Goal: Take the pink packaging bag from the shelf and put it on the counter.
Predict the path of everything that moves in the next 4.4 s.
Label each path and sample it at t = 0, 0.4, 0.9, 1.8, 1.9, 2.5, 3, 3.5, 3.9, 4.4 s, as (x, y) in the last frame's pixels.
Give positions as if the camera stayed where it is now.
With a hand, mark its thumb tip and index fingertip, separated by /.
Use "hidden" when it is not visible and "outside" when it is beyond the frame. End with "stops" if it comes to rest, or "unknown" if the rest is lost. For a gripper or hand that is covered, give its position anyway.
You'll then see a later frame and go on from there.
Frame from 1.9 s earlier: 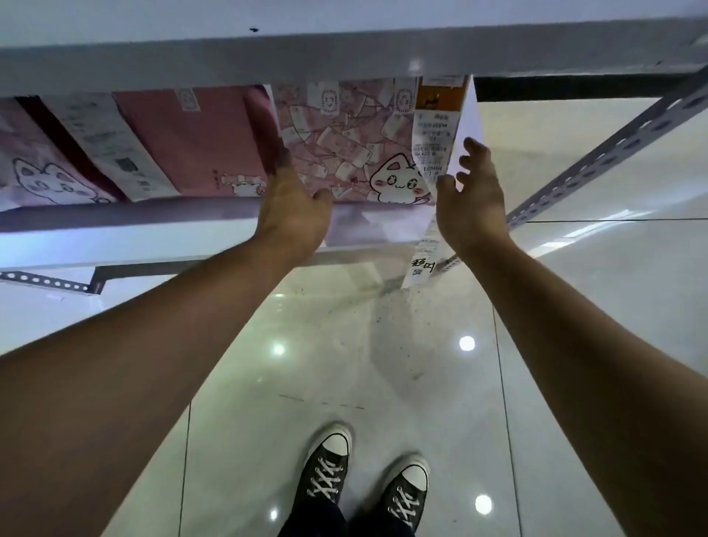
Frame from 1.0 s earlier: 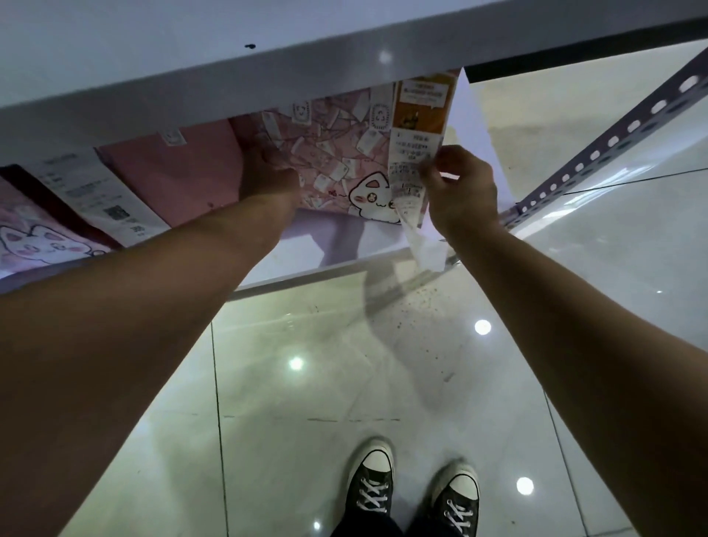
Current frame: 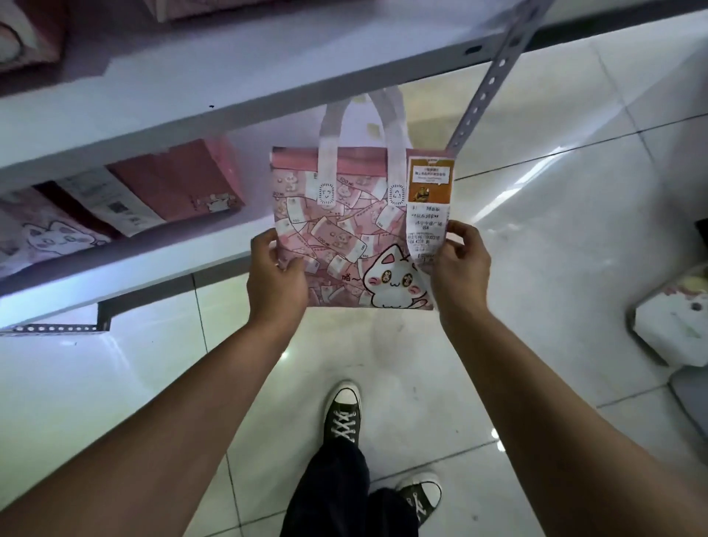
pink cat-print bag with white handles: (358, 227) (572, 308) hidden hidden hidden hidden hidden hidden hidden hidden
left hand: (304, 258)/(290, 235) (448, 343)/(423, 296) unknown
right hand: (449, 247)/(446, 227) outside/(705, 290) unknown

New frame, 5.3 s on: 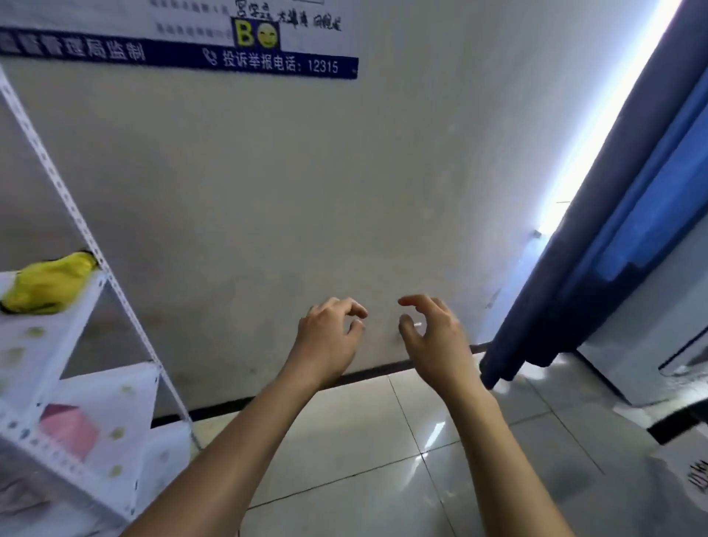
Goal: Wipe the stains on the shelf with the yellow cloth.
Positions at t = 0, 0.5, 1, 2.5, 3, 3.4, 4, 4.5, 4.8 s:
yellow cloth with black trim: (49, 283) (49, 283) (49, 283) (48, 266) outside outside outside outside outside
left hand: (358, 318)/(367, 316) (226, 274)/(232, 270) (137, 295)/(136, 292) (22, 219)/(9, 210) outside outside outside outside outside
right hand: (402, 316)/(399, 300) (263, 256)/(255, 246) (161, 264)/(146, 259) (60, 278)/(39, 265) outside outside outside outside outside

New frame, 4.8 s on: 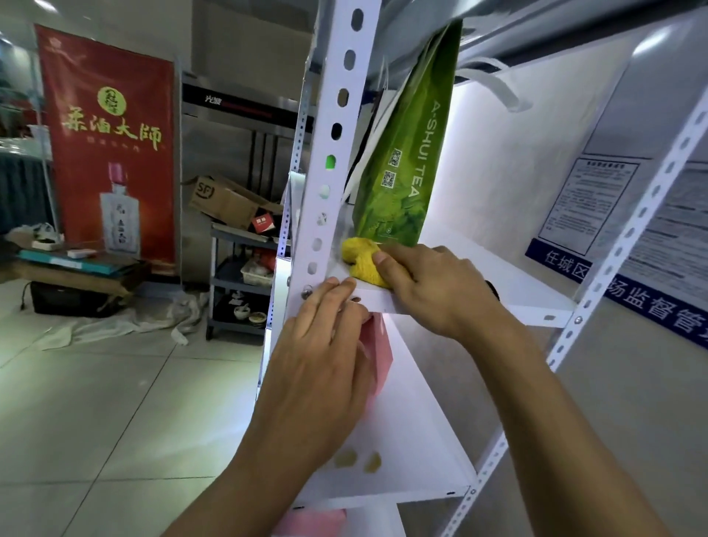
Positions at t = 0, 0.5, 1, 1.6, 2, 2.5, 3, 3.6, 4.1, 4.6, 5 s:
yellow cloth with black trim: (371, 261) (456, 271) (370, 267) (399, 255) (453, 258) (488, 272) (538, 361) (435, 426) (412, 436) (345, 450) (316, 461)
left hand: (357, 343)/(359, 320) (359, 353)/(361, 337) (361, 349)/(365, 330) (369, 343)/(369, 327) (370, 350)/(373, 323) (373, 355)/(369, 326) (368, 458)/(364, 428) (340, 492)/(341, 475) (323, 522)/(323, 495) outside/(312, 504) outside/(310, 529)
right hand: (377, 251)/(371, 249) (461, 261)/(453, 258) (384, 255)/(372, 251) (414, 246)/(404, 247) (458, 242)/(454, 252) (495, 264)/(493, 260) (558, 320)/(550, 343) (430, 410)/(439, 401) (411, 449)/(406, 433) (347, 468)/(338, 434) (316, 480)/(306, 452)

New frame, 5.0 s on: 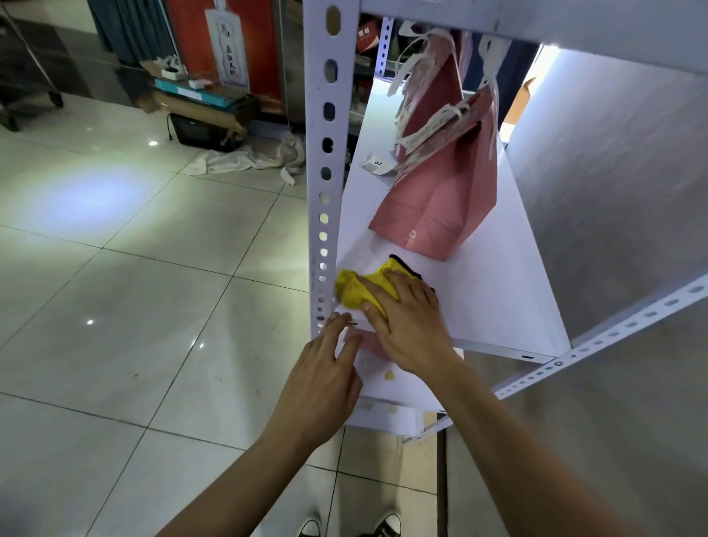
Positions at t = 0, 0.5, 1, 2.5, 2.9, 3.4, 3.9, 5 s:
yellow cloth with black trim: (371, 287) (377, 272) (397, 284) (489, 296) (411, 275) (507, 306) (498, 338) (431, 368)
left hand: (343, 375)/(357, 343) (347, 364)/(356, 342) (356, 361)/(362, 336) (390, 347)/(395, 298) (365, 363)/(366, 322) (369, 370)/(375, 330) (364, 417)/(365, 380) (350, 462)/(353, 433)
right hand: (369, 305)/(364, 278) (371, 285)/(372, 267) (389, 297)/(393, 273) (473, 309)/(483, 293) (402, 294)/(407, 270) (489, 315)/(505, 304) (495, 366)/(499, 338) (424, 375)/(427, 354)

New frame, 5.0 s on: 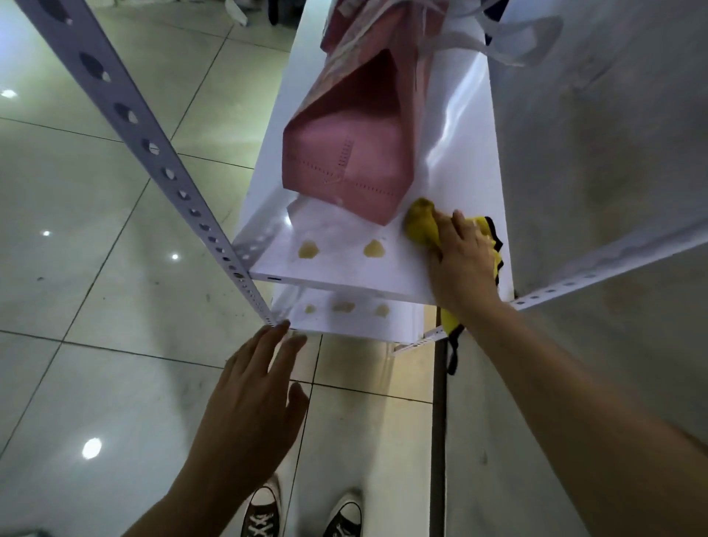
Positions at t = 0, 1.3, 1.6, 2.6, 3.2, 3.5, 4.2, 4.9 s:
yellow cloth with black trim: (448, 236) (330, 264) (317, 264) (438, 273) (427, 268) (409, 276) (378, 378) (386, 308)
left hand: (293, 397)/(301, 345) (265, 336)/(266, 279) (263, 333)/(271, 281) (297, 337)/(290, 273) (295, 341)/(289, 276) (289, 344)/(287, 280) (286, 405)/(287, 358) (309, 364)/(311, 333)
right hand: (435, 247)/(441, 212) (328, 286)/(315, 246) (312, 293)/(301, 250) (430, 292)/(438, 256) (414, 280)/(418, 246) (399, 292)/(398, 258) (388, 372)/(394, 347) (385, 306)/(401, 290)

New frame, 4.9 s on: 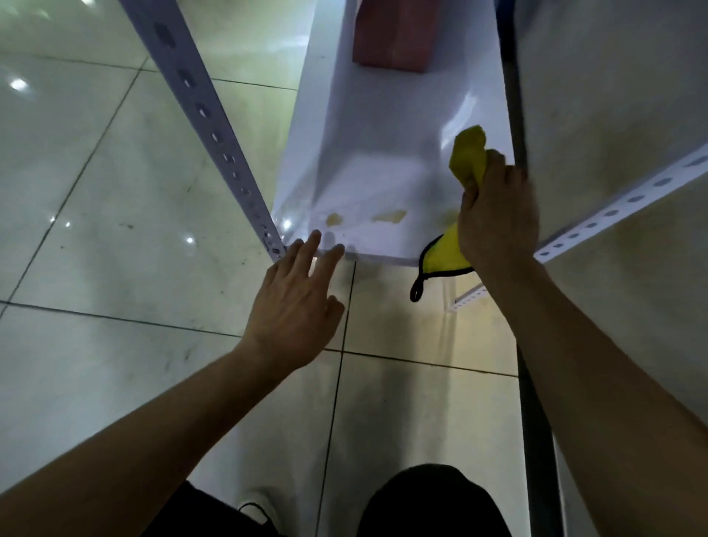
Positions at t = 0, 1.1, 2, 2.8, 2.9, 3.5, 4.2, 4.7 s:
yellow cloth with black trim: (465, 199) (337, 202) (455, 190) (476, 198) (395, 200) (379, 234) (393, 243) (375, 381)
left hand: (336, 295)/(336, 242) (306, 274)/(313, 250) (316, 274)/(325, 244) (322, 257)/(324, 247) (319, 254)/(319, 244) (343, 251)/(340, 233) (358, 241)/(342, 236) (299, 417)/(294, 392)
right hand: (466, 194)/(492, 165) (324, 195)/(323, 171) (436, 177)/(451, 161) (449, 183)/(464, 167) (386, 186)/(394, 161) (361, 248)/(368, 204) (441, 270)/(427, 238) (474, 359)/(430, 317)

